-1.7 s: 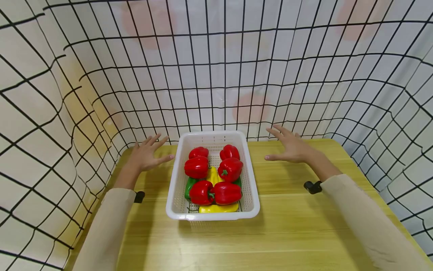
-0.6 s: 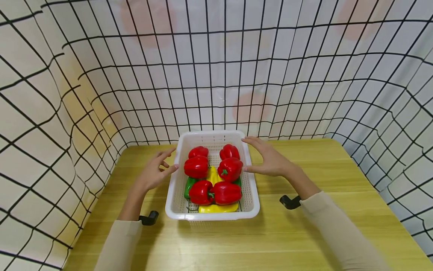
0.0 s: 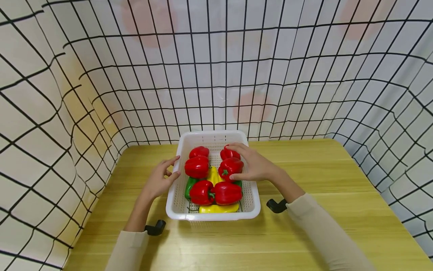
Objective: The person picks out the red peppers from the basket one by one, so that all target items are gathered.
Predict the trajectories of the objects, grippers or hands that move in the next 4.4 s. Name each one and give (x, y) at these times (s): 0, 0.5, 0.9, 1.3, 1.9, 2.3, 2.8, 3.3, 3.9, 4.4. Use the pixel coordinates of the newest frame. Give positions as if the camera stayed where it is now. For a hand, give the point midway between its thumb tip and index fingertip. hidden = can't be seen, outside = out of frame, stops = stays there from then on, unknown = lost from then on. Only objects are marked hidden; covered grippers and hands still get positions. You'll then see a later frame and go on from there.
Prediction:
red bell pepper: (230, 169) (228, 170) (228, 170) (227, 169) (226, 163) (230, 155) (246, 144) (261, 141) (267, 149) (266, 149)
right hand: (230, 162) (225, 169) (226, 170) (225, 168) (227, 162) (234, 153) (251, 141) (266, 138) (273, 144) (273, 145)

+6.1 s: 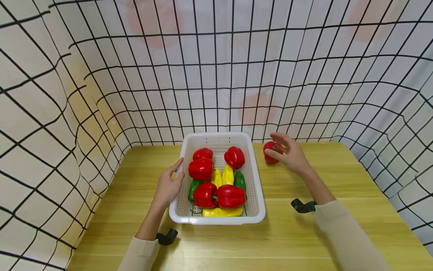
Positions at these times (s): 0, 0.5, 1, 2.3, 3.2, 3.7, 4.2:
red bell pepper: (231, 196) (231, 196) (231, 196) (228, 196) (229, 186) (231, 176) (249, 161)
right hand: (271, 143) (249, 155) (230, 170) (222, 195) (224, 185) (232, 174) (253, 158)

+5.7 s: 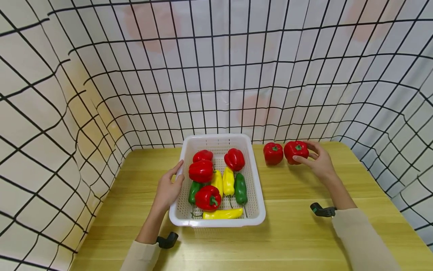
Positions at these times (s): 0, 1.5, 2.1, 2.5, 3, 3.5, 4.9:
right hand: (302, 148) (304, 145) (284, 142) (266, 148) (243, 159) (223, 176) (210, 200)

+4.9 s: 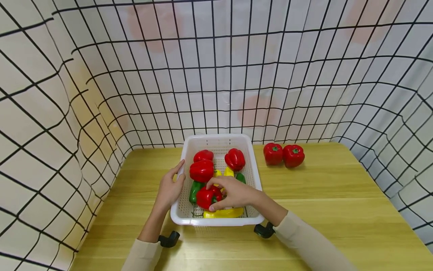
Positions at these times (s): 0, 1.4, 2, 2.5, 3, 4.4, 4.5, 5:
red bell pepper: (209, 197) (217, 193) (221, 187) (231, 172) (251, 162) (275, 168) stops
right hand: (211, 199) (215, 193) (219, 187) (232, 171) (254, 160) (278, 166) stops

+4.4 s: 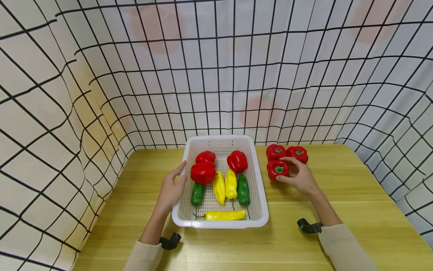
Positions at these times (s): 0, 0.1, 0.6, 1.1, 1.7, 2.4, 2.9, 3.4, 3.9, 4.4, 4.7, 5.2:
red bell pepper: (203, 172) (203, 172) (203, 172) (203, 172) (203, 172) (203, 172) (203, 172) (203, 172) (203, 172) (204, 174) (204, 175) (211, 170)
right hand: (281, 167) (281, 168) (282, 168) (284, 166) (279, 158) (248, 150) (227, 151) (214, 155) (211, 165) (213, 172) (213, 173) (212, 166)

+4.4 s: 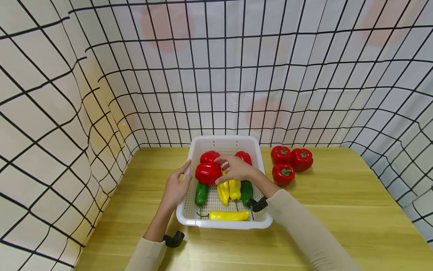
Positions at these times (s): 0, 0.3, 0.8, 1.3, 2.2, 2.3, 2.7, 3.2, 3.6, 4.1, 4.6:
red bell pepper: (208, 173) (209, 175) (216, 170) (220, 166) (243, 160) (246, 159) (266, 157) (290, 159) (305, 165) (309, 170) (307, 174)
right hand: (217, 172) (218, 173) (217, 165) (218, 164) (244, 158) (248, 157) (268, 155) (293, 157) (308, 161) (314, 167) (312, 170)

